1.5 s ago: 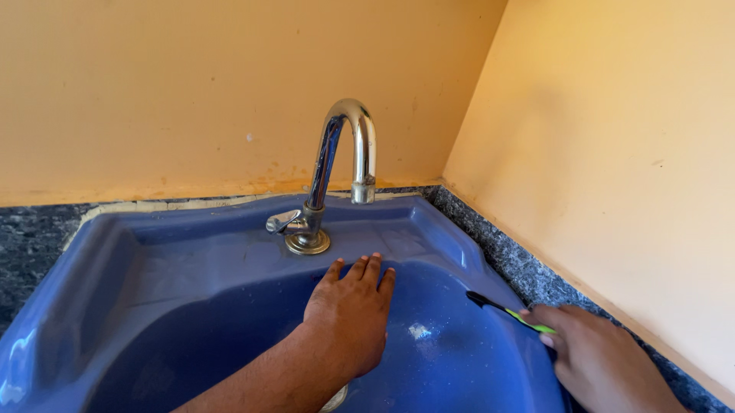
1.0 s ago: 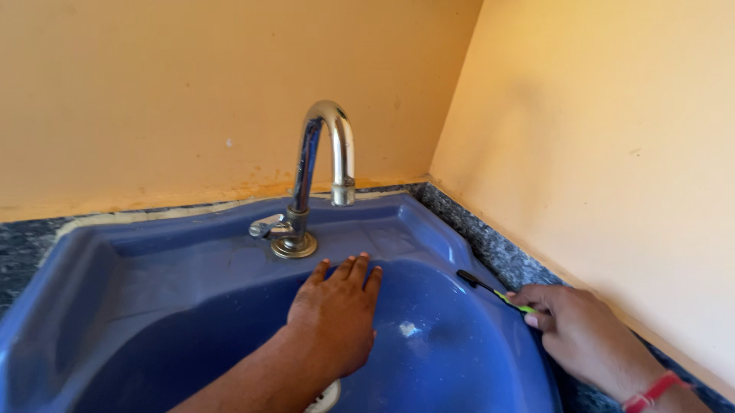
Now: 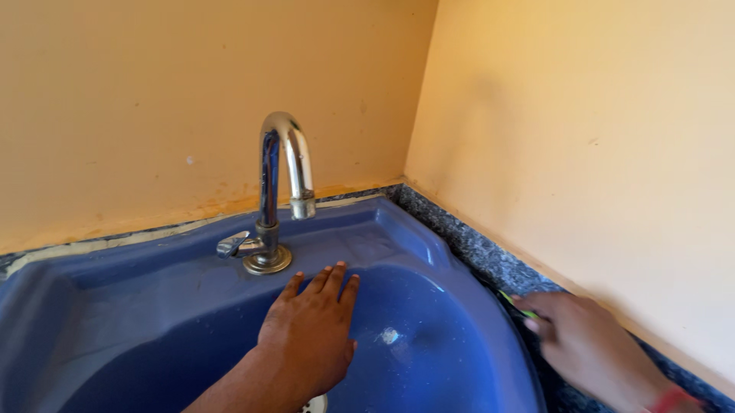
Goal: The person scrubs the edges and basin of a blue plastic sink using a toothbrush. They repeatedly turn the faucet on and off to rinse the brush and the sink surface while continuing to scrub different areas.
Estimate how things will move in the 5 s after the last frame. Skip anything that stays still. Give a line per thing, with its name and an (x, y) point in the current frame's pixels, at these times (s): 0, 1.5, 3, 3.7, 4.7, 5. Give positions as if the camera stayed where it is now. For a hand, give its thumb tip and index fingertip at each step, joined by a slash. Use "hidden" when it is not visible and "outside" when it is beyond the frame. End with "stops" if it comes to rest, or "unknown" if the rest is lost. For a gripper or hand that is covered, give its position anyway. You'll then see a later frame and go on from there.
black and green toothbrush: (513, 304) (543, 370) (534, 345) (503, 295) (487, 284) (510, 300)
right hand: (531, 318)/(517, 303) (563, 388)/(571, 393) (548, 362)/(563, 379) (508, 301)/(523, 315) (492, 292)/(506, 303) (520, 311)/(530, 319)

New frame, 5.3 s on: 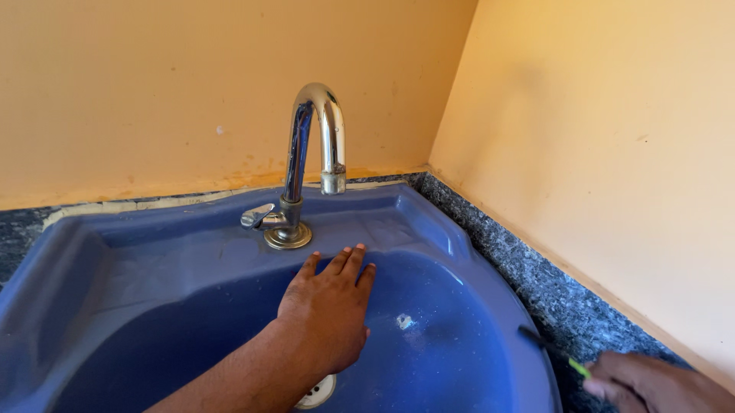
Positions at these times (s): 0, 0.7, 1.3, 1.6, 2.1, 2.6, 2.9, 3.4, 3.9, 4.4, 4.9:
black and green toothbrush: (578, 366) (518, 298) (557, 394) (543, 352) outside (564, 370) outside (553, 353) outside (563, 362) outside
right hand: (588, 378)/(599, 387) (526, 307)/(537, 318) (579, 409)/outside (557, 373)/(564, 384) outside (572, 392)/(574, 400) outside (574, 374)/(608, 400) outside (575, 386)/(581, 394) outside

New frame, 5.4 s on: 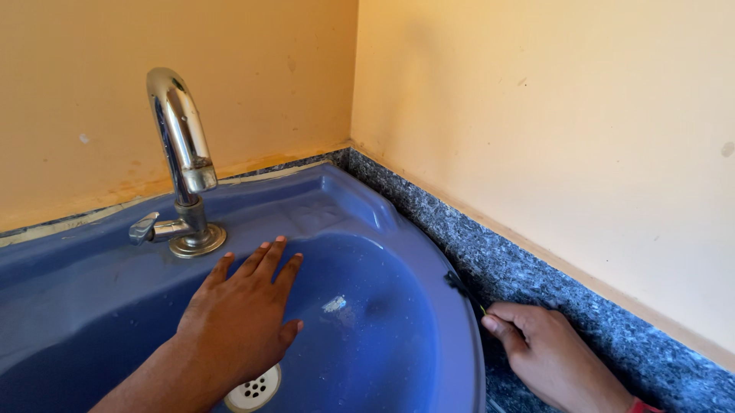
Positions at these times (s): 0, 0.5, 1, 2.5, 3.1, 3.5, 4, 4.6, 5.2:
black and green toothbrush: (482, 310) (509, 370) (474, 291) (477, 290) (510, 398) (477, 297) (481, 301) (393, 276) (285, 261)
left hand: (294, 325)/(292, 255) (375, 344)/(387, 311) outside/(453, 390) outside/(459, 307) (405, 370)/(420, 293) (359, 315)/(369, 248) (333, 308)/(336, 247) (251, 257)/(210, 252) (172, 231)/(152, 226)
right hand: (486, 322)/(495, 338) (509, 377)/(514, 391) (479, 303)/(485, 315) (490, 306)/(483, 303) (517, 404)/outside (487, 317)/(479, 323) (498, 321)/(488, 315) (398, 299)/(395, 275) (286, 268)/(281, 260)

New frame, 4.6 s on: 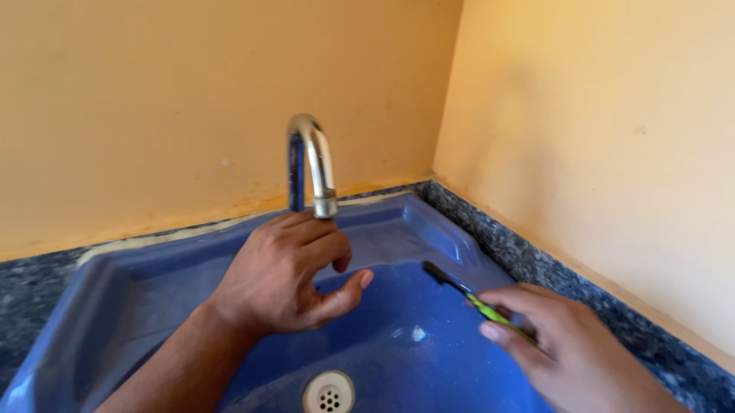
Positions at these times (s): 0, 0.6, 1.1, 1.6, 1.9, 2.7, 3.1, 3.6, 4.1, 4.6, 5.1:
black and green toothbrush: (482, 307) (380, 281) (375, 302) (376, 323) (387, 324) (382, 332) (377, 332) (385, 331) (382, 328) (392, 297) (563, 322)
chrome faucet handle: (275, 244) (262, 241) (269, 236) (271, 234) (270, 235) (272, 237) (273, 238) (270, 233) (265, 230) (276, 237) (269, 238)
left hand: (367, 277)/(334, 269) (291, 245)/(272, 239) (276, 218)/(264, 238) (268, 209)/(254, 240) (266, 208)/(254, 235) (267, 209)/(255, 237) (266, 208)/(254, 233) (268, 220)/(252, 234) (277, 239)/(255, 243) (290, 239)/(266, 250) (282, 201)/(283, 174)
right hand: (488, 331)/(484, 307) (383, 288)/(375, 280) (375, 307)/(370, 312) (375, 324)/(374, 329) (388, 325)/(397, 334) (383, 338)/(382, 330) (379, 345)/(380, 330) (385, 340)/(390, 323) (377, 340)/(387, 320) (394, 311)/(399, 301) (566, 332)/(562, 321)

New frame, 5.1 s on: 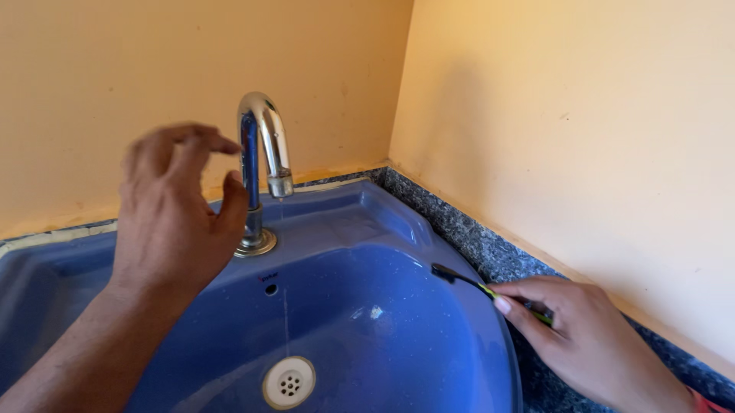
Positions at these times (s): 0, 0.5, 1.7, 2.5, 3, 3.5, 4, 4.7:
black and green toothbrush: (494, 295) (534, 386) (519, 395) (517, 379) outside (532, 376) outside hidden
left hand: (226, 183)/(226, 155) (396, 303)/(411, 279) (428, 394)/(453, 372) (459, 409)/(455, 400) outside/(464, 388) (429, 408)/(466, 389) (449, 405)/(462, 378) (436, 390)/(437, 378)
right hand: (495, 302)/(494, 294) (544, 390)/(539, 380) (529, 384)/(524, 370) (525, 390)/(525, 376) outside (544, 399)/(541, 389) outside outside

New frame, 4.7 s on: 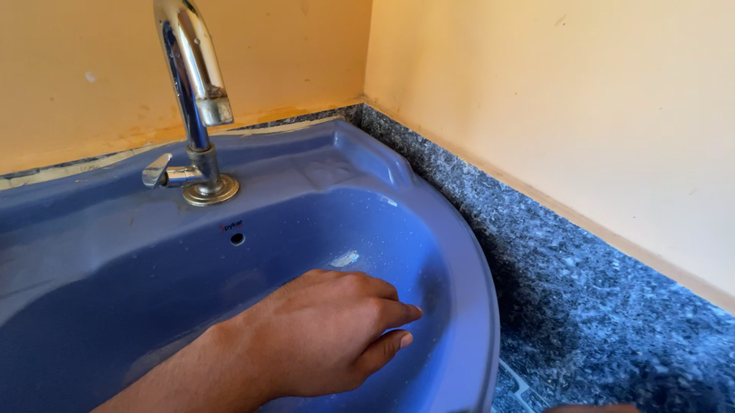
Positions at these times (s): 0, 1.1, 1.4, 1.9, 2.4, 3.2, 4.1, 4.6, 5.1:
black and green toothbrush: hidden (551, 362) (541, 397) outside (554, 366) outside outside (521, 384) (515, 369)
left hand: (402, 343)/(408, 329) (401, 340)/(408, 328) (401, 338)/(406, 329) (396, 332)/(405, 322) (398, 330)/(405, 318) (393, 339)/(385, 333) (386, 333)/(391, 327) outside outside/(242, 406)
right hand: (542, 402)/(537, 394) (564, 385)/(565, 373) (559, 412)/(549, 403) outside (557, 379)/(554, 371) outside/(550, 406) outside (531, 395)/(530, 383) (523, 387)/(524, 376)

